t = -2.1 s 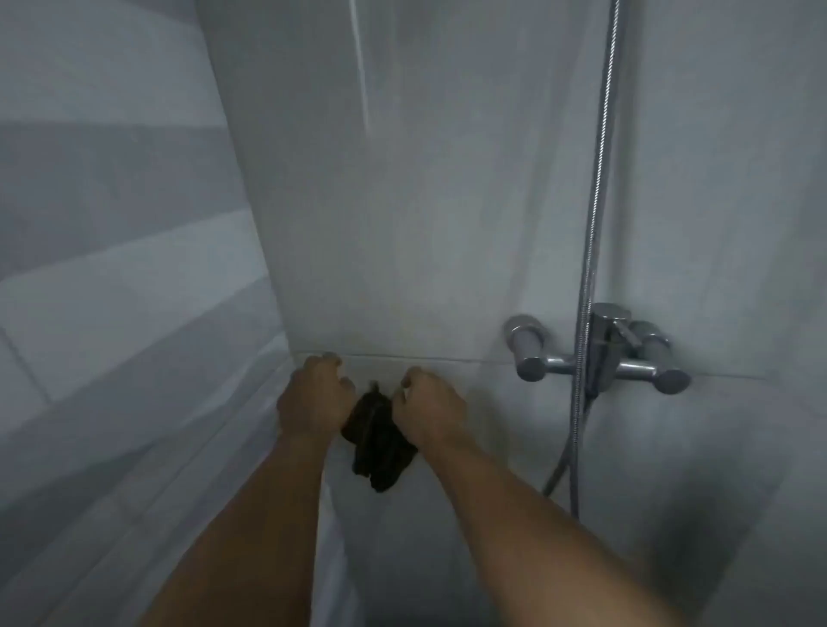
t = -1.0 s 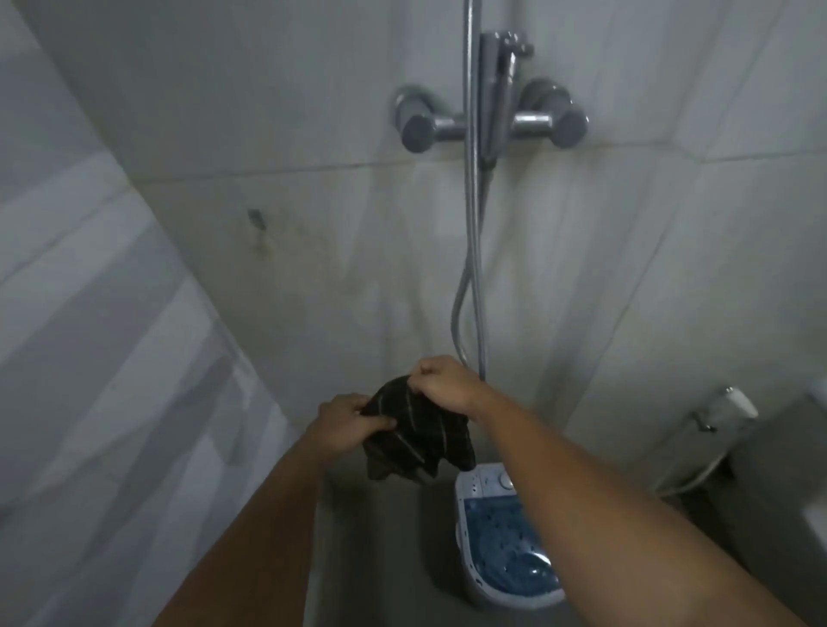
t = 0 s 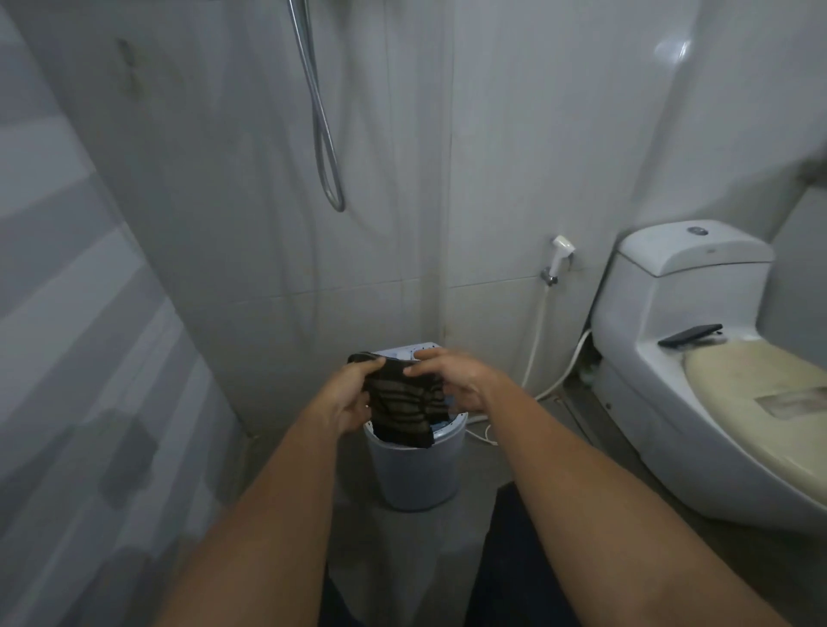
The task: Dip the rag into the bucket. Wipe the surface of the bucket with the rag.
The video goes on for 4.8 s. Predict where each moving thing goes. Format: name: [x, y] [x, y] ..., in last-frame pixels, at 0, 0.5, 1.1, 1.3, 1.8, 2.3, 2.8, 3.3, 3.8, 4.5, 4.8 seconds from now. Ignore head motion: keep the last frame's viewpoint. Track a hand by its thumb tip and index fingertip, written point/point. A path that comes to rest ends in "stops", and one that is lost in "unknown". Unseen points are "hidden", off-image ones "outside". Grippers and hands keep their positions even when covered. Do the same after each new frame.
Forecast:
dark striped rag: [402, 399] [405, 417] [413, 390] [419, 386] [393, 375] [394, 403] [379, 385] [366, 362] [373, 366] [361, 363] [365, 356]
left hand: [386, 365]/[396, 370] [383, 399]/[353, 367] [402, 390]/[381, 362] [405, 388]/[400, 378] [375, 339]/[393, 360] [373, 401]/[381, 379] [358, 392]/[357, 382] [357, 412]/[362, 412] [361, 414]/[366, 407] stops
right hand: [402, 378]/[407, 360] [408, 406]/[403, 382] [414, 362]/[406, 360] [423, 353]/[412, 351] [425, 380]/[405, 369] [404, 404]/[401, 402] [384, 379]/[379, 380] [367, 380]/[365, 363] [381, 386]/[374, 367] [372, 382]/[360, 366] [372, 374]/[363, 358]

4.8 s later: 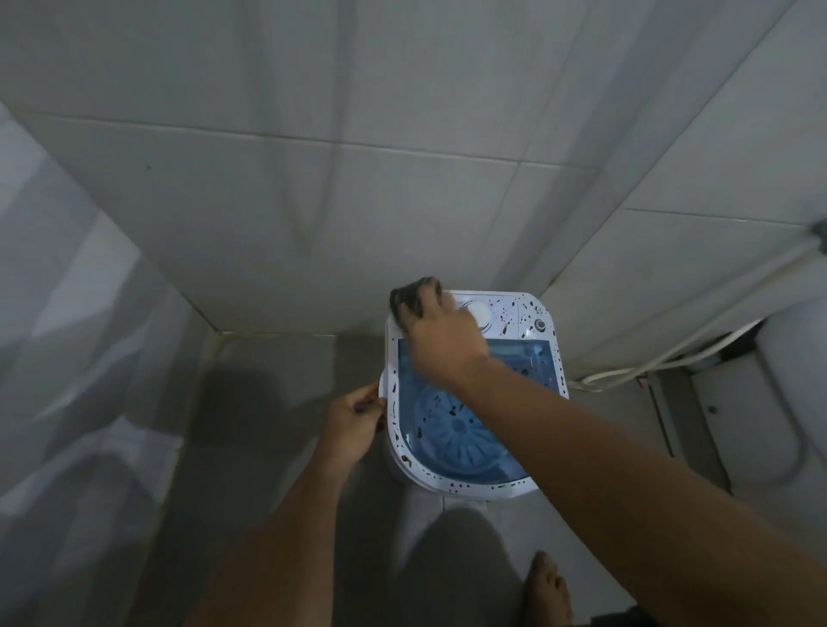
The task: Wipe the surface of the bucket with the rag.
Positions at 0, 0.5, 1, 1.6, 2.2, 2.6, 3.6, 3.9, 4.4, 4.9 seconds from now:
dark striped rag: [412, 300] [404, 325] [440, 337] [436, 333] [438, 279] [507, 299] [536, 288] [524, 333] [531, 315] [546, 307]
right hand: [419, 339]/[407, 302] [408, 364]/[404, 334] [449, 380]/[437, 340] [439, 372]/[432, 331] [448, 311]/[444, 283] [509, 325]/[509, 305] [539, 317]/[541, 297] [520, 370]/[519, 337] [536, 347]/[541, 323] [552, 329]/[559, 313]

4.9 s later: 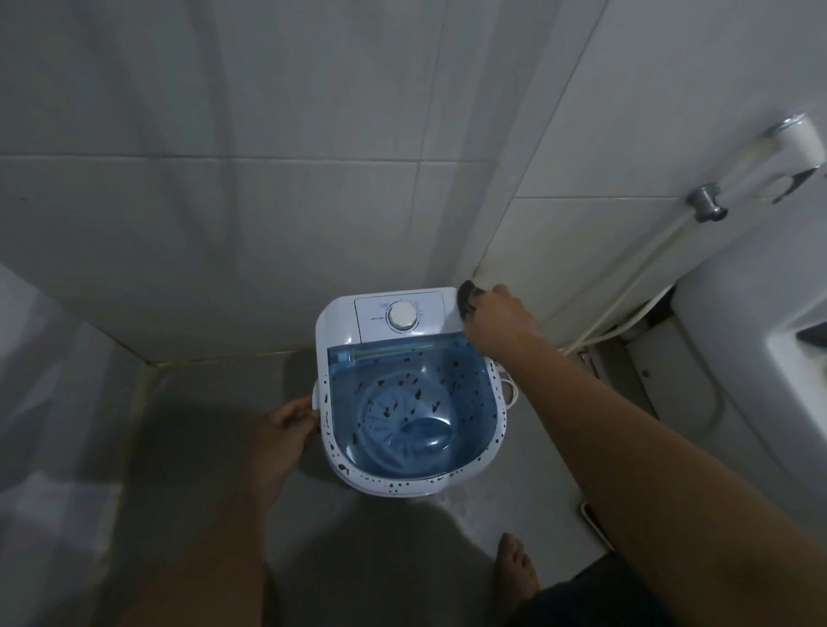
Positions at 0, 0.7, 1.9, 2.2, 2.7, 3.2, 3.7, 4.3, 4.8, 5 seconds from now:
dark striped rag: [468, 299] [465, 303] [473, 294] [467, 294] [494, 355] [484, 321] [507, 429] [484, 447] [452, 487] [410, 501]
right hand: [474, 319]/[481, 303] [469, 332]/[467, 304] [476, 323]/[479, 298] [474, 313]/[469, 293] [495, 383]/[491, 355] [487, 337]/[479, 317] [494, 462]/[501, 425] [471, 493]/[472, 450] [465, 570]/[443, 504] [422, 570]/[398, 519]

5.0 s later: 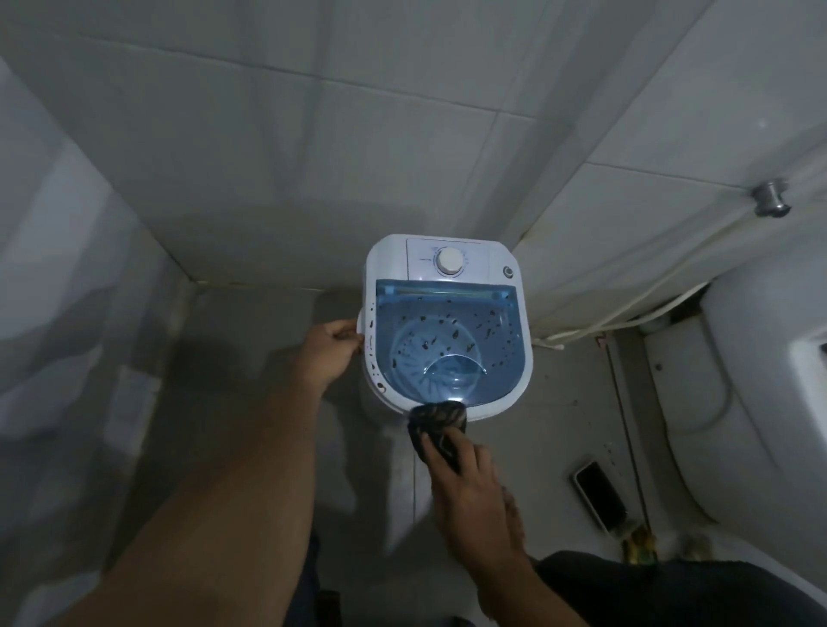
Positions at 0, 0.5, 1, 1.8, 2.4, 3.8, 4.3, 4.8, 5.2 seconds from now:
dark striped rag: [437, 429] [404, 387] [383, 265] [373, 237] [379, 240] [374, 320] [393, 304] [399, 310] [383, 310]
right hand: [440, 487]/[424, 442] [422, 451]/[399, 404] [402, 299]/[378, 263] [390, 267]/[362, 245] [395, 273]/[378, 244] [403, 360]/[369, 332] [414, 350]/[391, 305] [418, 364]/[394, 313] [391, 353]/[371, 311]

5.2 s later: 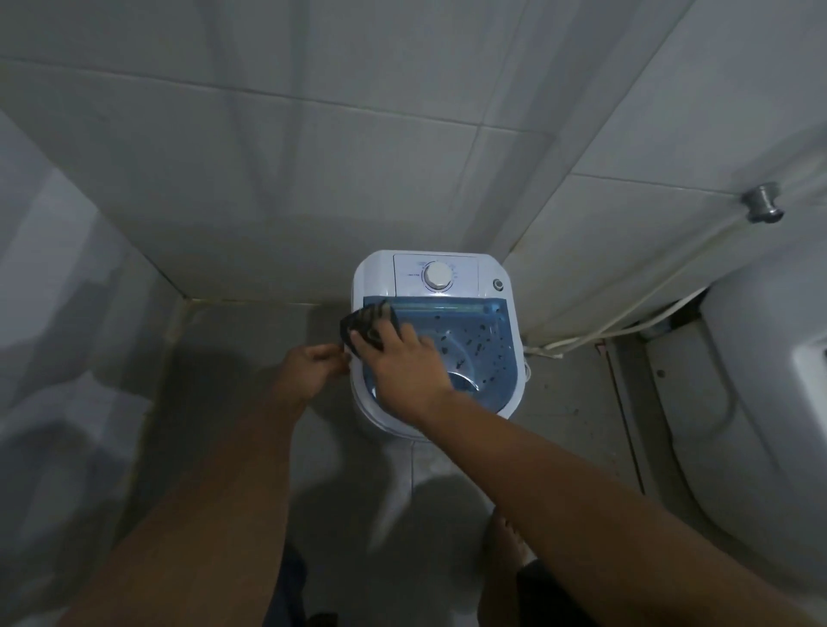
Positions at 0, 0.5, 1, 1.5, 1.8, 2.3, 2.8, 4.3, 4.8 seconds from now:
dark striped rag: [368, 328] [363, 361] [450, 406] [511, 408] [382, 385] [397, 371] [419, 365] [403, 399] [429, 383]
right hand: [378, 372]/[357, 330] [382, 407]/[355, 372] [447, 470]/[434, 416] [487, 450]/[495, 405] [390, 442]/[367, 394] [423, 414]/[392, 383] [453, 405]/[418, 380] [432, 451]/[401, 412] [428, 444]/[415, 395]

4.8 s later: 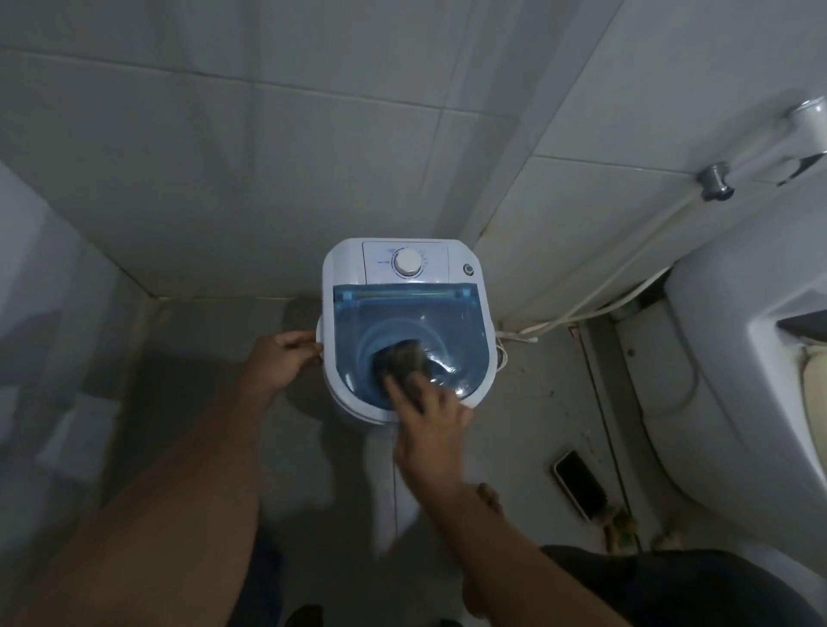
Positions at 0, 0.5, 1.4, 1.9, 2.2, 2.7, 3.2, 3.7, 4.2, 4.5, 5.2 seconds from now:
dark striped rag: [401, 368] [469, 343] [344, 247] [323, 243] [331, 252] [331, 338] [331, 298] [339, 279] [347, 275] [352, 380] [374, 330]
right hand: [402, 428]/[387, 381] [472, 395]/[461, 348] [365, 293]/[336, 258] [343, 282]/[313, 252] [342, 281]/[331, 263] [357, 343]/[321, 332] [362, 332]/[321, 308] [369, 311]/[337, 274] [373, 310]/[347, 277] [391, 400]/[355, 378] [410, 369]/[377, 335]

